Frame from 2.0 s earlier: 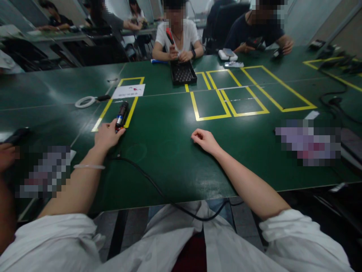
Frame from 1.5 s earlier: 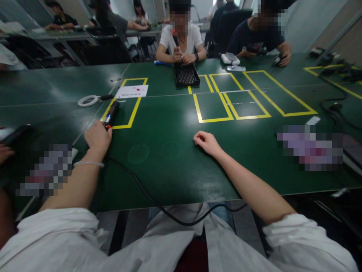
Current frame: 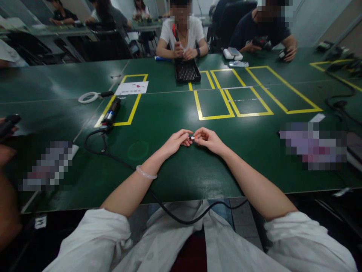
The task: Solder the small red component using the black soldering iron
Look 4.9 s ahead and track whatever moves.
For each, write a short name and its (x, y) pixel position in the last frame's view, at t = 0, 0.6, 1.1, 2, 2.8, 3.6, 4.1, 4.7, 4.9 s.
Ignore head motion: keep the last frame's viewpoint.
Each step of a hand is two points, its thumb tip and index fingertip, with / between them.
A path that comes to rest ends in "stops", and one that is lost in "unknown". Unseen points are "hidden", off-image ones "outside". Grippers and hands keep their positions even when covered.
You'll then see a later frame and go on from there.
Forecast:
black corded soldering tool with blue band: (112, 113) (112, 113) (112, 113) (112, 113) (112, 113) (111, 113) (135, 117) (182, 125) (191, 127)
left hand: (190, 135)/(192, 135) (194, 142)/(192, 139) (193, 143)/(191, 139) (191, 145)/(191, 138) (190, 140)/(190, 137) (116, 128)/(105, 122) unknown

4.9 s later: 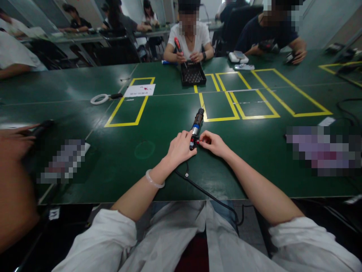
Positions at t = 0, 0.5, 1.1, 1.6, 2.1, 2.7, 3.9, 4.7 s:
black corded soldering tool with blue band: (197, 128) (197, 128) (198, 127) (197, 126) (160, 118) (125, 112) stops
left hand: (195, 148)/(194, 134) (195, 148)/(194, 133) (199, 145)/(193, 132) (194, 143)/(190, 131) (158, 131)/(152, 122) (124, 124)/(116, 121) (196, 145)/(200, 138) (196, 144)/(195, 144)
right hand: (199, 143)/(202, 142) (199, 144)/(199, 143) (199, 141)/(198, 143) (199, 142)/(198, 141) (199, 142)/(199, 143) (199, 143)/(198, 144) (196, 148)/(194, 144) (197, 146)/(197, 143)

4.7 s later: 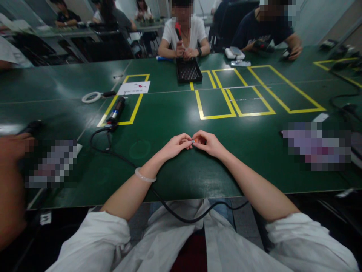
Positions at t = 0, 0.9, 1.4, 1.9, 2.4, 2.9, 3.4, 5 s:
left hand: (193, 142)/(192, 142) (193, 146)/(191, 142) (193, 147)/(190, 142) (193, 148)/(190, 142) (193, 145)/(190, 142) (193, 146)/(191, 143) (193, 143)/(191, 142) (117, 129)/(112, 122)

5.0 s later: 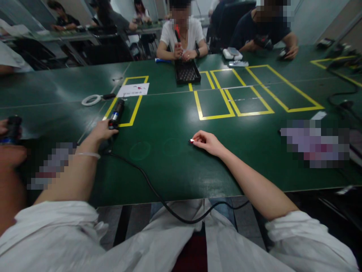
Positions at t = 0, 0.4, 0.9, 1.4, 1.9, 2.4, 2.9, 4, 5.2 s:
black corded soldering tool with blue band: (116, 115) (137, 117) (187, 124) (193, 126) (194, 126) (194, 126) (195, 124) (193, 125) (197, 125)
left hand: (117, 131)/(112, 124) (142, 132)/(134, 126) (187, 143)/(184, 127) (190, 146)/(189, 129) (191, 146)/(189, 129) (191, 146)/(189, 129) (195, 139)/(195, 139) (194, 144)/(190, 128) (195, 141)/(190, 127)
right hand: (193, 144)/(194, 141) (193, 144)/(193, 142) (195, 141)/(196, 140) (196, 142)/(197, 140) (195, 143)/(197, 141) (195, 138)/(198, 141) (197, 136)/(197, 139) (196, 142)/(198, 140) (194, 140)/(195, 141)

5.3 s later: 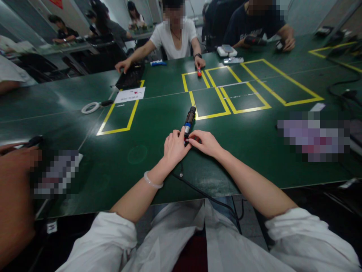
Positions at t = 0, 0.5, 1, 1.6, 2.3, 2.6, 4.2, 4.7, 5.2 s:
black corded soldering tool with blue band: (188, 125) (170, 123) (120, 121) (109, 120) (107, 121) (107, 121) (107, 121) (107, 121) (121, 122)
left hand: (191, 142)/(184, 127) (170, 139)/(163, 126) (126, 131)/(115, 126) (111, 127)/(105, 128) (188, 135)/(192, 132) (186, 135)/(188, 140) (186, 143)/(186, 136) (134, 130)/(125, 121) unknown

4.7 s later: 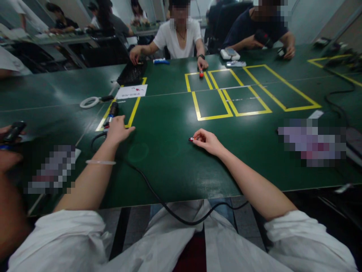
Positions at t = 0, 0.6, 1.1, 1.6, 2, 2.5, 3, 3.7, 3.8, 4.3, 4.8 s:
black corded soldering tool with blue band: (113, 115) (130, 118) (144, 120) (189, 127) (192, 128) (192, 128) (192, 126) (149, 120) (138, 119) (109, 117) (110, 112)

